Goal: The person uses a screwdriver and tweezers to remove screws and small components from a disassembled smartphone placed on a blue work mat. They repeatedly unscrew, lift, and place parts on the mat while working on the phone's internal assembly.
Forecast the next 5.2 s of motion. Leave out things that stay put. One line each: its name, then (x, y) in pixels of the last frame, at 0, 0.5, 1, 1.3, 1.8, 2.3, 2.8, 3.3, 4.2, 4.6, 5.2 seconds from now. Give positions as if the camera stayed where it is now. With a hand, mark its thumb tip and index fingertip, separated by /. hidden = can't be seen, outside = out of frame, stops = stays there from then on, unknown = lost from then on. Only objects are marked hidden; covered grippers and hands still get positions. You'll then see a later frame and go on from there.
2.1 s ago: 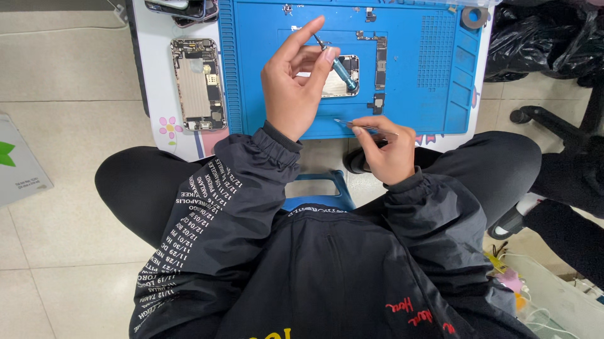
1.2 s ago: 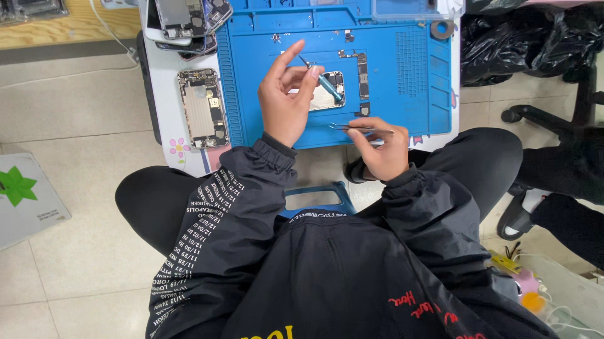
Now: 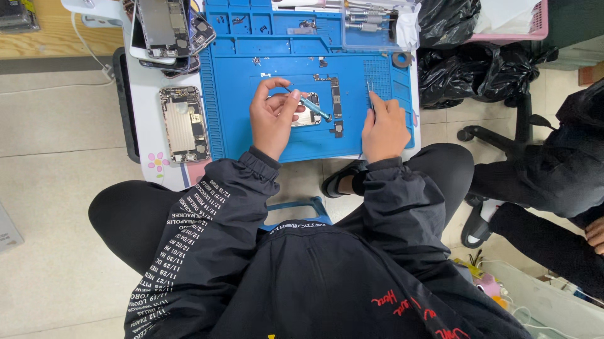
teal precision screwdriver: (309, 104) (322, 105) (349, 103) (348, 101) (357, 81) (355, 90) (342, 95) (338, 94) (331, 97) (329, 92) (327, 94)
left hand: (298, 93)/(289, 84) (305, 93)/(296, 90) (322, 102)/(318, 114) (318, 100)/(315, 130) (314, 116)/(316, 117) (318, 129)/(316, 116) (319, 132)/(316, 114) (318, 139)/(315, 112) (319, 139)/(314, 111) (320, 139)/(314, 110) (319, 134)/(313, 115)
right hand: (372, 110)/(371, 97) (323, 119)/(320, 101) (346, 100)/(341, 99) (352, 96)/(346, 100) (360, 74)/(359, 80) (350, 83)/(350, 88) (337, 89)/(339, 94) (332, 92)/(334, 91) (330, 91)/(330, 83) (324, 83)/(322, 78) (328, 89)/(323, 84)

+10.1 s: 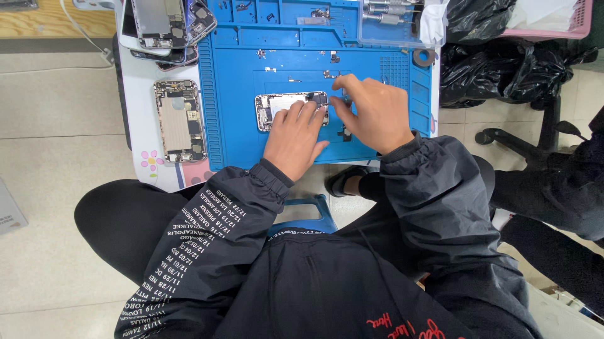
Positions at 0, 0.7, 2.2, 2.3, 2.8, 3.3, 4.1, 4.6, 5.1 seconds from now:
teal precision screwdriver: (343, 101) (371, 94) (373, 110) (373, 111) (368, 109) (359, 116) (330, 128) (328, 127) (325, 125)
metal tweezers: hidden hidden (395, 91) (395, 91) (395, 91) (395, 91) (395, 91) (393, 97) (417, 69)
left hand: (326, 142)/(322, 113) (328, 133)/(324, 110) (330, 123)/(335, 105) (333, 122)/(334, 103) (335, 122)/(334, 98) (332, 122)/(328, 94) (328, 119)/(313, 84) (330, 119)/(313, 84) (325, 116)/(312, 82)
right hand: (338, 98)/(336, 87) (364, 90)/(371, 82) (377, 103)/(379, 104) (377, 102)/(377, 106) (373, 101)/(370, 109) (362, 108)/(352, 108) (353, 118)/(343, 123) (390, 105)/(396, 104) (414, 79)/(410, 73)

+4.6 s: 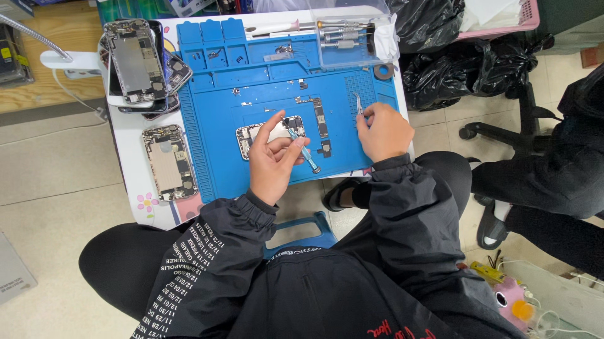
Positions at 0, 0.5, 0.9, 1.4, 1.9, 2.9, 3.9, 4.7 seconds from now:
teal precision screwdriver: (302, 148) (299, 146) (300, 146) (299, 148) (301, 149) (317, 163) (314, 160) (313, 159)
metal tweezers: (360, 111) (372, 85) (376, 106) (377, 116) (374, 121) (343, 139) (353, 109) (341, 134)
left hand: (302, 141)/(282, 112) (298, 138)/(282, 110) (297, 138)/(282, 107) (294, 138)/(280, 109) (299, 140)/(286, 112) (317, 155)/(309, 124) (313, 152)/(302, 120) (315, 151)/(304, 120)
right hand: (360, 118)/(366, 116) (374, 93)/(369, 88) (364, 109)/(367, 94) (372, 100)/(363, 120) (362, 120)/(363, 119) (326, 135)/(329, 131) (330, 112)/(333, 102) (319, 136)/(323, 132)

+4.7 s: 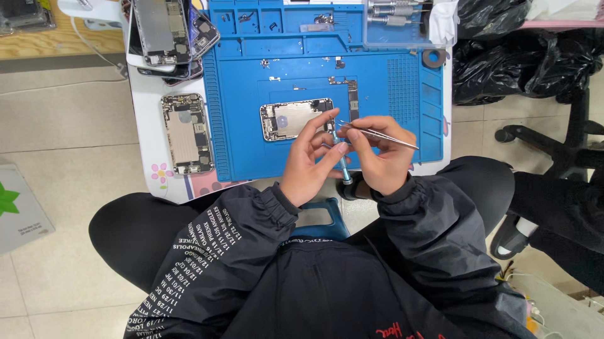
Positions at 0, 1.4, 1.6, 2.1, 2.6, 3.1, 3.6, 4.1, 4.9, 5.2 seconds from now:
teal precision screwdriver: (340, 153) (316, 130) (293, 113) (299, 117) (300, 118) (302, 119) (302, 119) (301, 119) (313, 119) (338, 131)
metal tweezers: (380, 135) (379, 146) (359, 166) (338, 167) (337, 167) (337, 167) (339, 167) (394, 135) (383, 133) (383, 133)
left hand: (344, 146)/(336, 109) (318, 125)/(301, 90) (290, 103)/(268, 72) (296, 107)/(276, 76) (300, 110)/(278, 78) (301, 109)/(281, 78) (302, 110)/(282, 79) (300, 108)/(277, 76) (301, 108)/(285, 87) (322, 121)/(312, 109)
right hand: (351, 129)/(356, 125) (362, 127)/(363, 123) (348, 153)/(351, 145) (334, 158)/(334, 153) (333, 158)/(334, 151) (333, 159)/(333, 151) (334, 160)/(335, 150) (398, 118)/(398, 103) (376, 133)/(379, 115) (336, 142)/(339, 128)

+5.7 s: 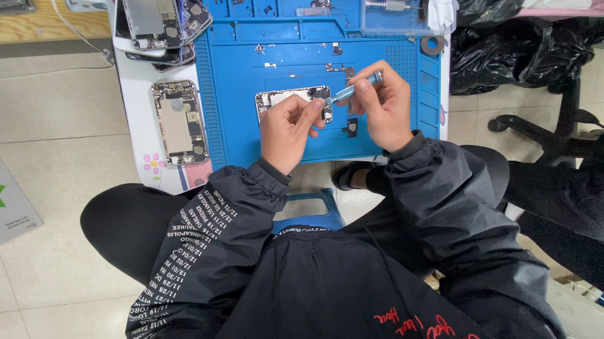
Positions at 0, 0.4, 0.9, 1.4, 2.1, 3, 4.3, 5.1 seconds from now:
teal precision screwdriver: (351, 90) (367, 86) (347, 98) (346, 99) (340, 102) (342, 101) (342, 102) (336, 106)
left hand: (322, 100)/(321, 118) (321, 118)/(318, 107) stops
right hand: (357, 80)/(350, 84) (368, 80)/(369, 79) (343, 94)/(346, 94) (340, 94)/(344, 94) (339, 93)/(331, 80) (335, 97)/(335, 88) (331, 100)/(334, 92) (333, 106)/(328, 94)

